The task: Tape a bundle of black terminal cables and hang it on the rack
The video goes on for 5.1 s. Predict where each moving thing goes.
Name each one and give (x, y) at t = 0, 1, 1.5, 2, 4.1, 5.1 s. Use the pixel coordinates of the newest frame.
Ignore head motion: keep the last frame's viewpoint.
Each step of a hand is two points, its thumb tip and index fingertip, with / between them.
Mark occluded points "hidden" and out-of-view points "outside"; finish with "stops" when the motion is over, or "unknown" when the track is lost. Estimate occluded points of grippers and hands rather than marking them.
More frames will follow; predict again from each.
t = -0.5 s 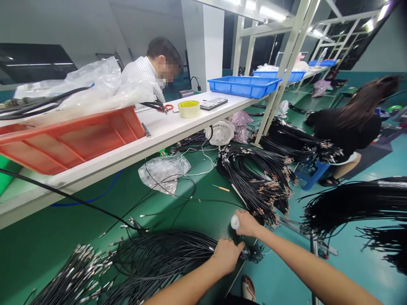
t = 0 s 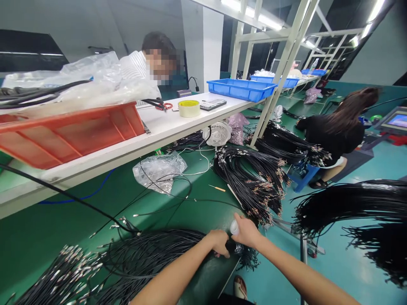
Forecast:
bundle of black terminal cables: (169, 250) (172, 249) (169, 245) (168, 241) (171, 251) (175, 242)
roll of clear wrapping tape: (235, 227) (247, 247) (251, 255) (239, 263) (240, 226) (246, 249)
left hand: (229, 257)/(224, 251) (235, 253)/(230, 252) (236, 247)/(231, 248) (236, 247)/(232, 248) (235, 257)/(232, 252) (249, 237)/(238, 239)
right hand: (236, 235)/(234, 219) (247, 256)/(247, 238) (250, 264)/(247, 247) (245, 272)/(236, 252) (237, 227)/(242, 216) (241, 256)/(256, 248)

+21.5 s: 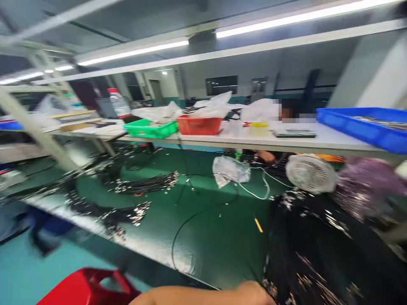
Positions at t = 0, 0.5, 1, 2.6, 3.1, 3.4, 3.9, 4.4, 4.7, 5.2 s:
single black terminal cable: (176, 237) (171, 237) (183, 228) (189, 212) (176, 203) (178, 202) (161, 199) (155, 197) (157, 196) (158, 191)
single black terminal cable: hidden hidden (223, 225) (223, 225) (203, 214) (191, 207) (182, 196) (180, 197) stops
left hand: outside (167, 259)/(171, 246) (188, 230)/(188, 230) (193, 212)/(196, 217) (180, 198)/(186, 202) (183, 191)/(191, 194) (170, 192)/(179, 197) (166, 189)/(174, 188) (165, 187)/(175, 187) (162, 180)/(171, 181)

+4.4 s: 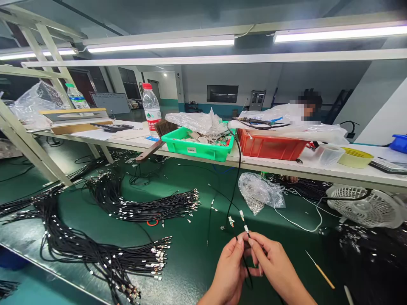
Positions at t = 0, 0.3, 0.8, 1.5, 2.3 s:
single black terminal cable: (245, 263) (245, 259) (253, 251) (247, 255) (245, 254)
single black terminal cable: (253, 246) (248, 253) (257, 253) (252, 253) (249, 252)
left hand: (243, 238)/(253, 236) (244, 236)/(250, 231) (243, 227)/(251, 225) (248, 229)/(243, 238) (240, 226)/(245, 232)
right hand: (247, 239)/(241, 241) (245, 245)/(237, 240) (249, 240)/(247, 250) (245, 250)/(244, 256) (244, 248)/(241, 258)

